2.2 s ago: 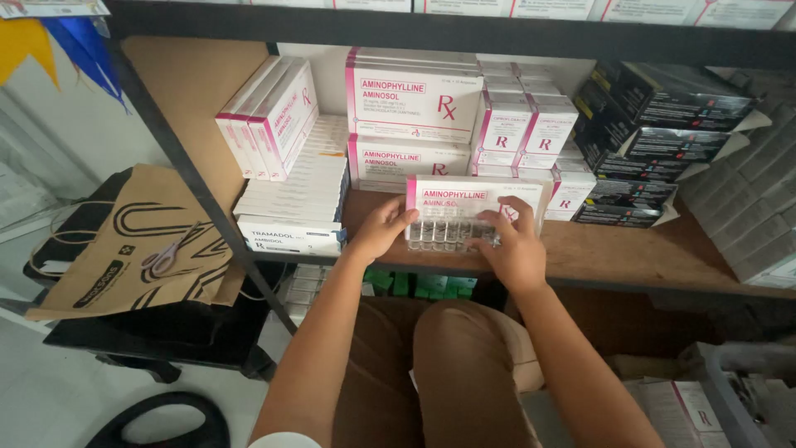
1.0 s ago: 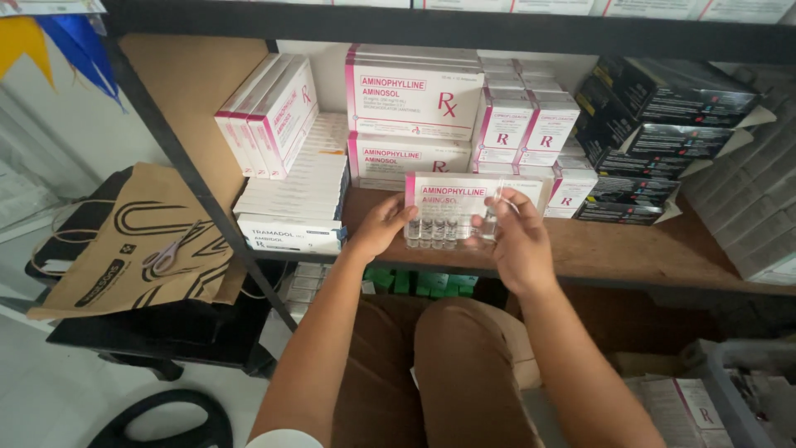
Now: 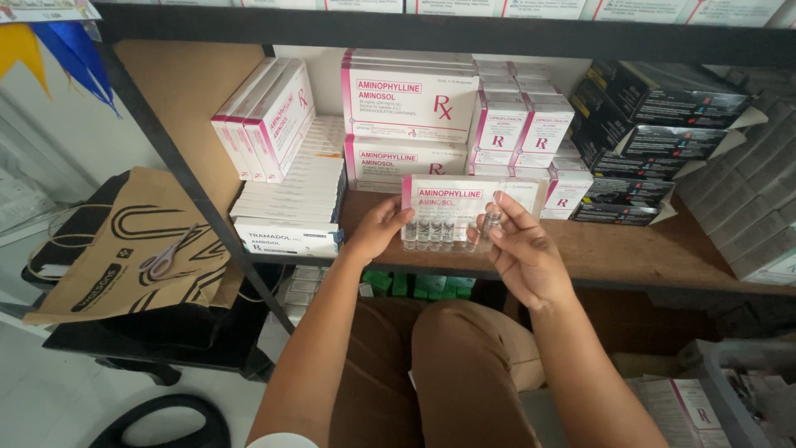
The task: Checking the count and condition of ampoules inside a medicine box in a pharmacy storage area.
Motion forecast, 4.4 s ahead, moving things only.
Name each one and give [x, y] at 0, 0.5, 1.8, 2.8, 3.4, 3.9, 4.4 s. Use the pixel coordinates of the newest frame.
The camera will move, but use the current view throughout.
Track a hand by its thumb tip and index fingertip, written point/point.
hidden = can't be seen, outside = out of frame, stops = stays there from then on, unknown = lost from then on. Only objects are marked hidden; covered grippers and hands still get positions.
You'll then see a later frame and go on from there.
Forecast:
clear glass ampoule: hidden hidden hidden [474, 222] [505, 212] [509, 207] [484, 220]
right hand: [495, 233]/[495, 197] [480, 222]/[498, 179] [456, 240]/[460, 217] [479, 234]/[490, 212] [493, 240]/[514, 191] [494, 239]/[518, 191] [464, 248]/[491, 203]

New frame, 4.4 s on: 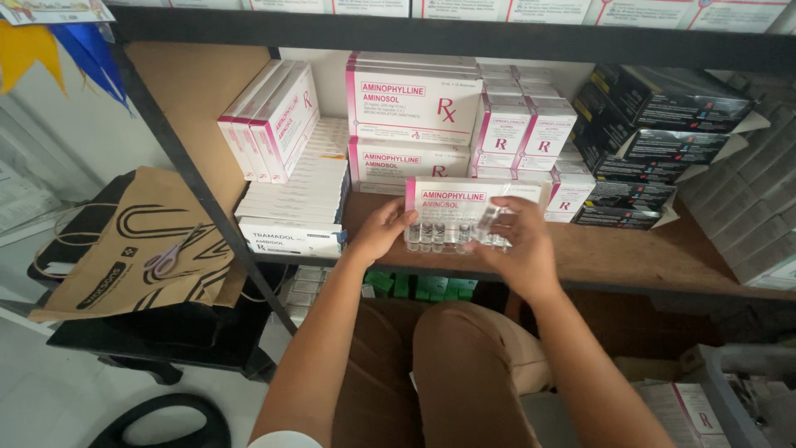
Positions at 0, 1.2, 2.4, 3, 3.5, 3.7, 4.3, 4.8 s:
clear glass ampoule: hidden hidden hidden hidden [462, 233] [468, 239] [452, 226] [447, 227]
left hand: [415, 213]/[417, 201] [414, 213]/[417, 201] [422, 205]/[397, 176] [452, 216]/[442, 213] [468, 199]/[473, 190] [470, 207]/[478, 200] [468, 207]/[472, 195] [457, 211]/[456, 202]
right hand: [468, 248]/[495, 203] [448, 244]/[454, 208] [517, 249]/[521, 225] stops

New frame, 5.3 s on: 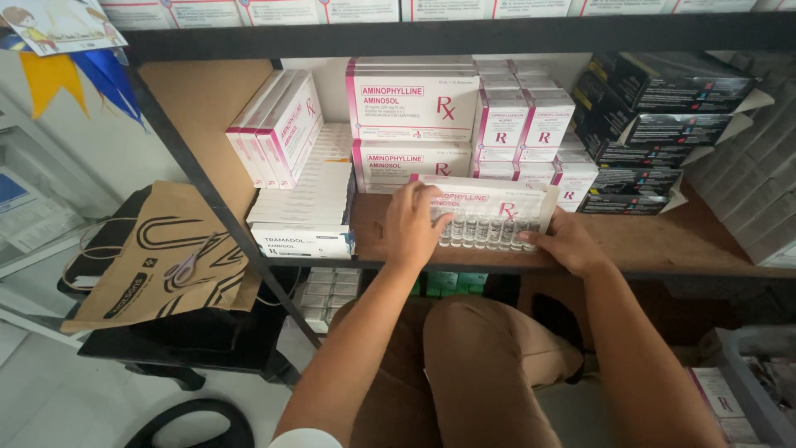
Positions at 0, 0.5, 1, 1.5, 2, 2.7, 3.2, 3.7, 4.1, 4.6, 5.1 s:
clear glass ampoule: hidden hidden [437, 205] [466, 233] [475, 244] [434, 220] [434, 229] [433, 231] [433, 231] hidden hidden
left hand: [451, 215]/[436, 193] [442, 215]/[427, 206] [436, 193]/[426, 189] [465, 201]/[473, 195] [475, 212]/[487, 204] [433, 199]/[433, 188] [439, 216]/[437, 202] [432, 212]/[410, 205] [429, 216]/[417, 208] [427, 209]/[419, 208] [429, 205]/[423, 200]

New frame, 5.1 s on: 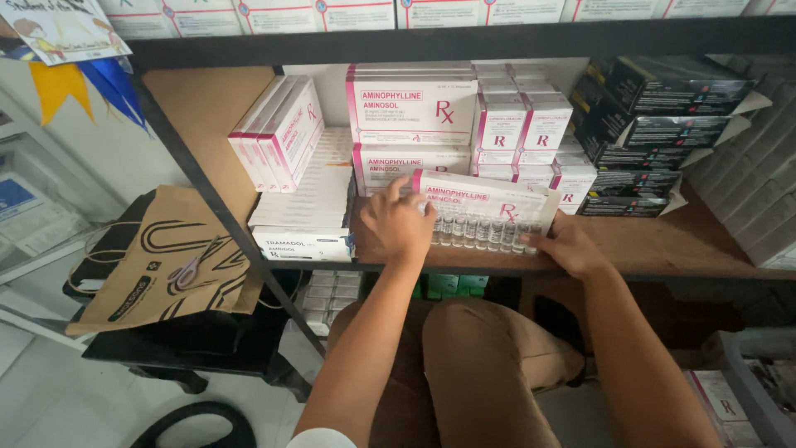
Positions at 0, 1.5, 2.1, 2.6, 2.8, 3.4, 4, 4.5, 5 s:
white and pink Aminophylline box: [483, 207] [481, 209] [482, 213] [481, 211] [481, 210] [481, 212] [461, 204] stops
clear plastic tray of ampoules: [478, 229] [480, 235] [478, 235] [476, 232] [477, 233] [479, 234] [474, 233] [495, 230] [567, 225]
clear glass ampoule: hidden [457, 244] [420, 223] [422, 230] hidden hidden hidden hidden hidden
left hand: [429, 206]/[423, 201] [458, 211]/[460, 198] [423, 205]/[418, 198] [427, 216]/[419, 202] [430, 213]/[417, 201] [429, 230]/[419, 219] [425, 231]/[417, 221] [426, 230]/[407, 219] [458, 233]/[447, 175]
right hand: [523, 240]/[522, 217] [522, 240]/[524, 222] [522, 242]/[524, 224] [522, 242]/[522, 227] [522, 241]/[522, 226] [522, 240]/[526, 224] [526, 233]/[536, 211] [542, 236]/[544, 220] [620, 235]/[625, 221]

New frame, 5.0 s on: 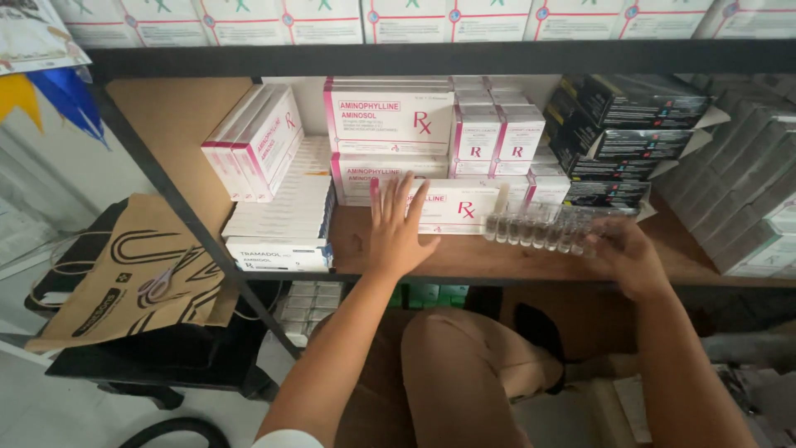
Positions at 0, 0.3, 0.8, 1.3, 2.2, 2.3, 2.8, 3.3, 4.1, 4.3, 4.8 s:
white and pink Aminophylline box: [437, 207] [438, 205] [436, 209] [432, 208] [413, 210] [412, 213] [413, 209] [409, 211] [407, 223] stops
clear plastic tray of ampoules: [544, 230] [557, 223] [554, 236] [553, 239] [542, 240] [544, 239] [542, 241] stops
left hand: [437, 238]/[425, 181] [434, 239]/[435, 178] [435, 240]/[444, 179] [501, 218]/[498, 174] [473, 204]/[476, 204] [474, 203]/[475, 202] [476, 213]/[476, 203] [470, 211]/[469, 214] [484, 204]/[473, 211] [482, 203]/[470, 213] [455, 263]/[474, 192]
right hand: [593, 240]/[597, 226] [607, 236]/[613, 221] [599, 246]/[604, 233] [595, 252]/[600, 235] [589, 252]/[595, 235] [587, 252]/[594, 235] [589, 254]/[593, 237] [593, 253]/[599, 238] [587, 259]/[595, 244] [582, 260]/[591, 245] [579, 261]/[587, 244]

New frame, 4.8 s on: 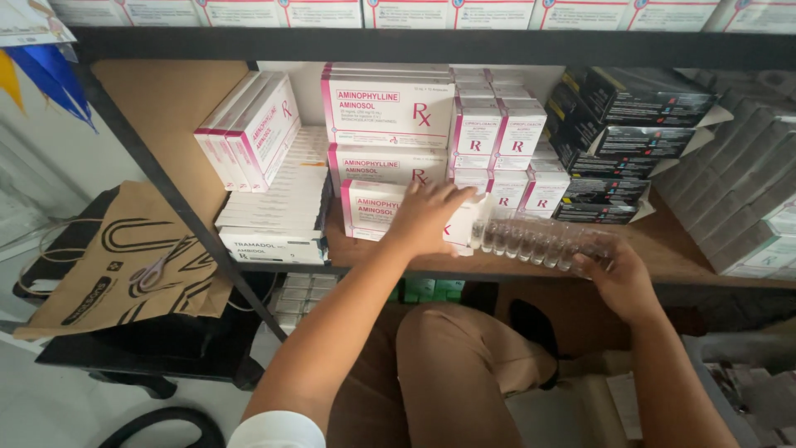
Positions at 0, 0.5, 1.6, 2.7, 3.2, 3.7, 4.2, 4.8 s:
white and pink Aminophylline box: [408, 217] [410, 216] [422, 197] [457, 201] stops
clear plastic tray of ampoules: [541, 243] [505, 238] hidden hidden hidden hidden hidden hidden
left hand: [453, 258]/[475, 185] [439, 238]/[466, 191] [453, 203]/[451, 154] [435, 148]/[418, 128] [446, 166]/[438, 141] [438, 152]/[436, 127] [435, 158]/[429, 126] [431, 150]/[423, 135]
right hand: [579, 259]/[587, 241] [524, 249]/[542, 228] [492, 247]/[507, 226] [508, 155]/[521, 138] [499, 156]/[499, 148] [499, 157]/[499, 152] [523, 149]/[503, 158] [465, 193]/[496, 159]

